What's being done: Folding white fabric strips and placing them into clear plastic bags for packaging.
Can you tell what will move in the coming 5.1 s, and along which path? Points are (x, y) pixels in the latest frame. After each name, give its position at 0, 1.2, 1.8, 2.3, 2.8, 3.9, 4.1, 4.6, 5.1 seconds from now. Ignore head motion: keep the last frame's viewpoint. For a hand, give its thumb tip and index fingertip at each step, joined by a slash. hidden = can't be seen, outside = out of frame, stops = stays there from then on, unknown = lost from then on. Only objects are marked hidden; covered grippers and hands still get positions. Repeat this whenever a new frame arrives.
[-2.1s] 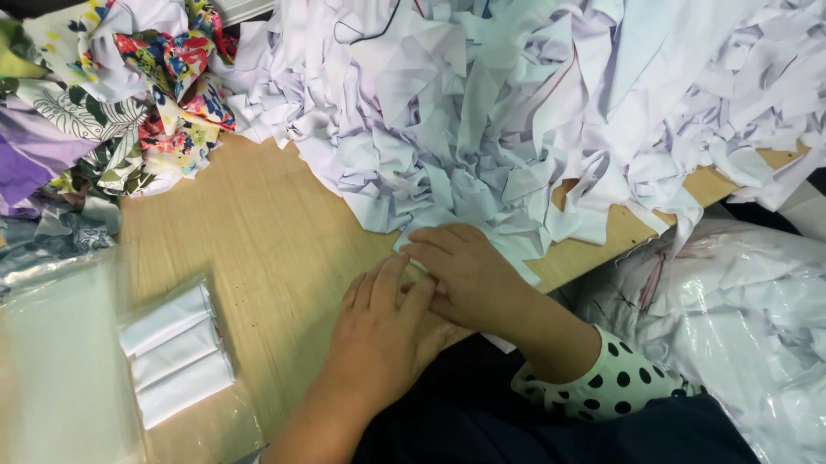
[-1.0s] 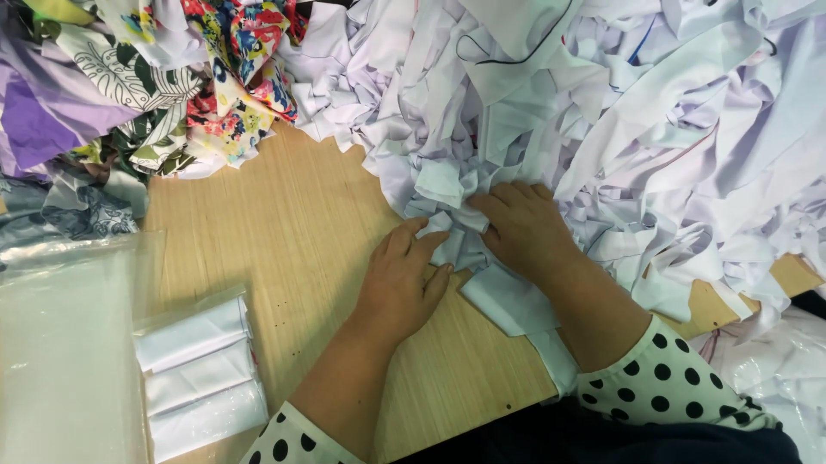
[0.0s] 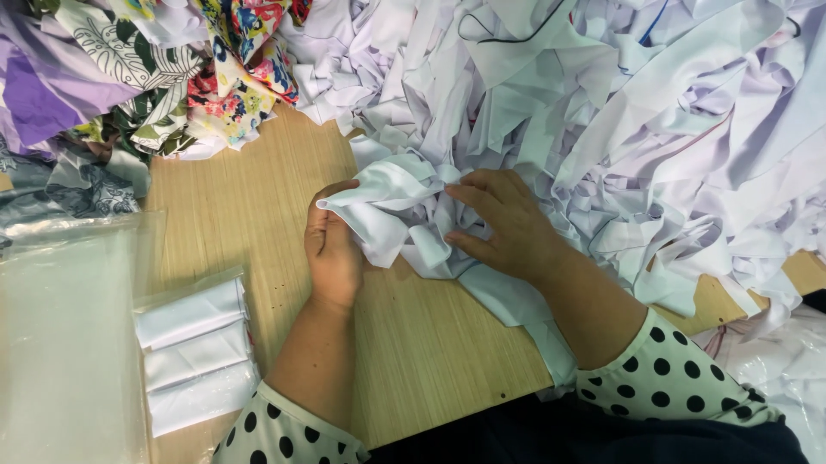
crumpled bunch of white fabric scraps: (410, 217) (489, 199) (453, 221) (480, 211) (457, 197) (478, 203) (471, 198) (482, 198) (519, 193)
left hand: (333, 199)/(360, 187) (430, 247)/(438, 207) (441, 252)/(439, 218) (386, 216)/(381, 187) (348, 187)/(350, 174) (484, 297)/(480, 232) (489, 313)/(492, 253) (492, 315)/(496, 259) (537, 362)/(548, 296)
right hand: (446, 228)/(448, 185) (583, 151)/(571, 150) (428, 257)/(424, 200) (538, 153)/(542, 130) (440, 230)/(442, 210) (490, 199)/(490, 183) (490, 213)/(477, 204) (503, 208)/(491, 202) (662, 255)/(657, 247)

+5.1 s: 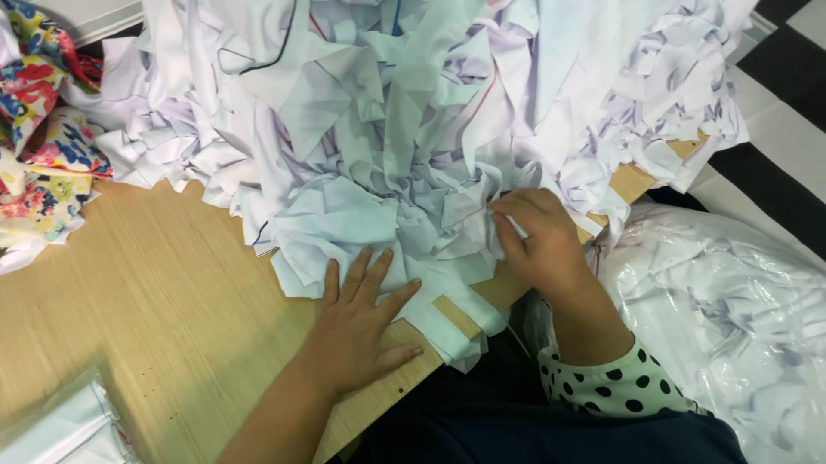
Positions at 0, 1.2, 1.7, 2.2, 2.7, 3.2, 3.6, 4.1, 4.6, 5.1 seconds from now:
wide tapered white fabric piece: hidden (543, 202) (283, 274) (226, 262) (238, 268) (254, 290) (256, 298) (324, 334) (311, 334) (315, 335)
left hand: (424, 348)/(419, 281) (425, 280)/(430, 246) (188, 283)/(245, 242) (200, 269)/(205, 255) (232, 306)/(252, 306) (278, 334)/(294, 335) (275, 333)/(250, 286) (240, 296)/(213, 270) (210, 285)/(208, 287) (242, 293)/(238, 289)
right hand: (496, 213)/(489, 207) (517, 238)/(523, 230) (288, 313)/(301, 324) (252, 232)/(243, 227) (268, 235)/(233, 234) (276, 269)/(241, 257) (269, 263)/(270, 253) (289, 283)/(284, 279) (267, 291)/(242, 259) (278, 298)/(261, 289)

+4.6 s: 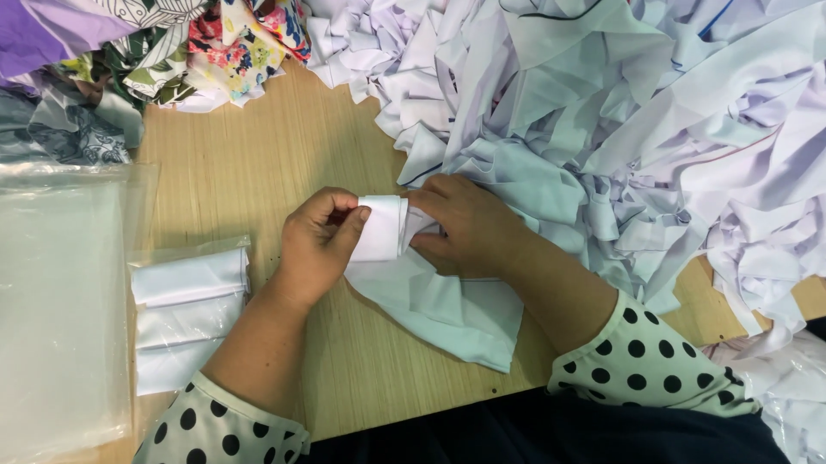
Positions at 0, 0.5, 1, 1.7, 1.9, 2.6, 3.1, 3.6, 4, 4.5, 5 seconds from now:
wide tapered white fabric piece: (432, 299) (443, 301) (511, 295) (475, 286) (454, 276) (407, 283) (380, 311) (343, 310) (368, 298) (357, 290) (371, 283)
long narrow white fabric strip: hidden hidden hidden hidden hidden (326, 175) (323, 177) (362, 177) (357, 186) (389, 182) (467, 136)
crumpled bunch of white fabric scraps: (523, 187) (523, 187) (499, 193) (523, 191) stops
left hand: (362, 212)/(360, 213) (393, 234)/(394, 229) (368, 228)/(357, 215) (413, 244)/(395, 201) (349, 200)/(356, 193) (305, 193)/(297, 166) (309, 203)/(311, 198) (345, 227)/(346, 225) (371, 268)/(368, 245) (352, 216)/(337, 180) (374, 228)/(351, 180)
right hand: (410, 241)/(398, 200) (406, 249)/(395, 234) (495, 173)/(483, 163) (444, 221)/(430, 165) (458, 201)/(442, 184) (427, 294)/(439, 296) (412, 220)/(417, 186) (437, 180)/(443, 182) (415, 240)/(421, 242) (453, 190)/(445, 194) (617, 151)/(634, 124)

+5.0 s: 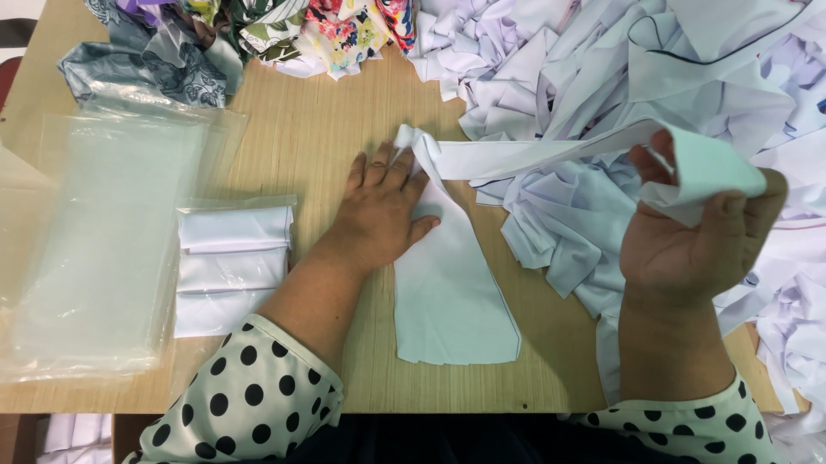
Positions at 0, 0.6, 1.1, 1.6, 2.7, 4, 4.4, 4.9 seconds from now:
long narrow white fabric strip: (581, 148) (575, 211) (501, 186) (497, 206) (460, 265) (482, 218) (495, 219) (496, 221)
left hand: (436, 220)/(423, 171) (502, 259)/(500, 186) (499, 260)/(507, 260) (496, 244)/(507, 225) (448, 218)/(471, 189) (471, 230)/(465, 221) (438, 203)/(470, 208) (493, 259)/(486, 251)
right hand: (727, 193)/(750, 171) (639, 267)/(643, 247) (534, 220)/(547, 155) (510, 235)/(515, 222) (457, 337)/(452, 349) (537, 198)/(550, 184) (552, 199)/(563, 186) (551, 179)/(560, 175)

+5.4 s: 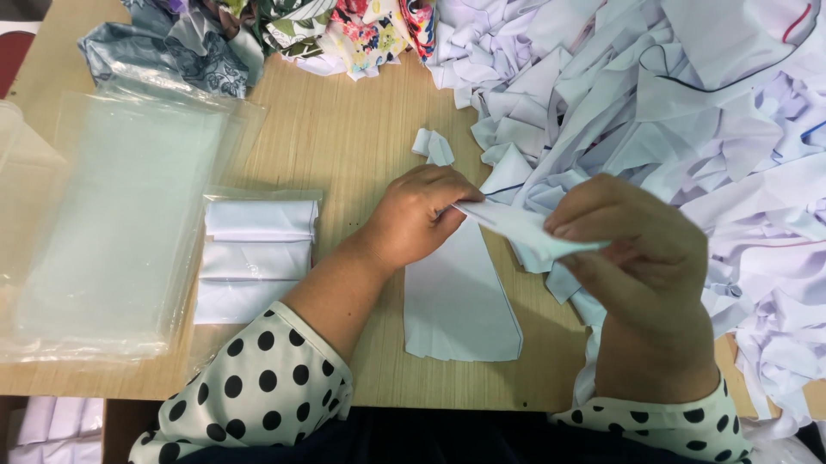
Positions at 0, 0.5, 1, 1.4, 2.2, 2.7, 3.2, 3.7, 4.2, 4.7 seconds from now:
wide tapered white fabric piece: (454, 277) (454, 277) (454, 277) (459, 273) (428, 256) (436, 249) (450, 276) (458, 282) stops
long narrow white fabric strip: (523, 228) (475, 260) (462, 251) (450, 286) (450, 286) (450, 286) (450, 286) (450, 286) (450, 286) (454, 295)
left hand: (459, 201)/(477, 201) (442, 186)/(462, 191) (414, 173)/(412, 154) (412, 174)/(410, 169) (417, 172)/(420, 162) (453, 184)/(443, 165) (422, 187)/(433, 182) (432, 188)/(434, 176) (429, 194)/(430, 185) (433, 192)/(438, 186)
right hand: (561, 253)/(562, 241) (473, 335)/(468, 336) (460, 342)/(454, 327) (460, 346)/(451, 328) (457, 118)/(458, 111) (468, 113)/(470, 107) (472, 259)/(459, 252) (436, 270)/(434, 250) (477, 241)/(473, 229) (468, 202)/(469, 194)

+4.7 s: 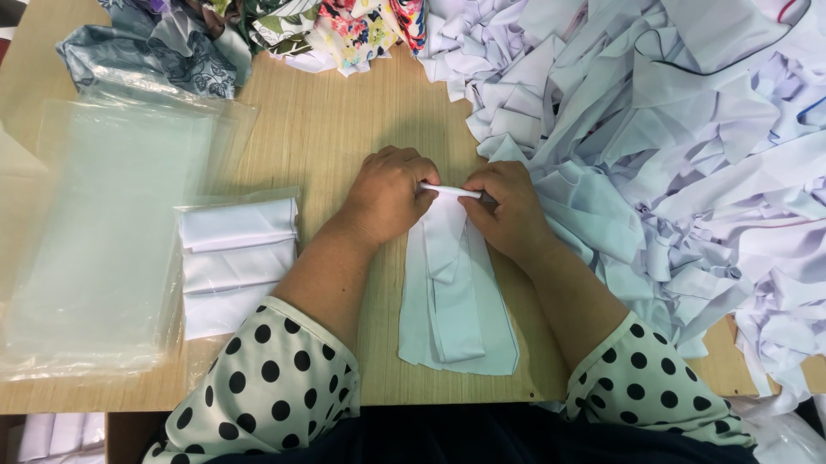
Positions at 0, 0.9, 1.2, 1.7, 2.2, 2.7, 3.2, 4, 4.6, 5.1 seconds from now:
wide tapered white fabric piece: (454, 286) (455, 294) (454, 294) (455, 295) (454, 281) (452, 279) (451, 279) (447, 281) (450, 280) (448, 270)
long narrow white fabric strip: (454, 296) (459, 299) (458, 298) (459, 300) (457, 285) (456, 281) (456, 280) (455, 284) (453, 281) (450, 267)
left hand: (428, 190)/(432, 185) (430, 218)/(433, 205) (431, 222)/(429, 204) (430, 221)/(428, 208) (432, 206)/(437, 197) (415, 214)/(430, 213) (429, 219)/(427, 205) (429, 223)/(426, 209) (429, 224)/(424, 213) (419, 214)/(427, 202)
right hand: (463, 199)/(464, 191) (476, 222)/(463, 220) (467, 229)/(460, 213) (464, 231)/(464, 222) (464, 210)/(465, 202) (463, 220)/(463, 220) (472, 237)/(460, 228) (465, 258)/(450, 268) (464, 232)/(464, 207) (464, 222)/(470, 215)

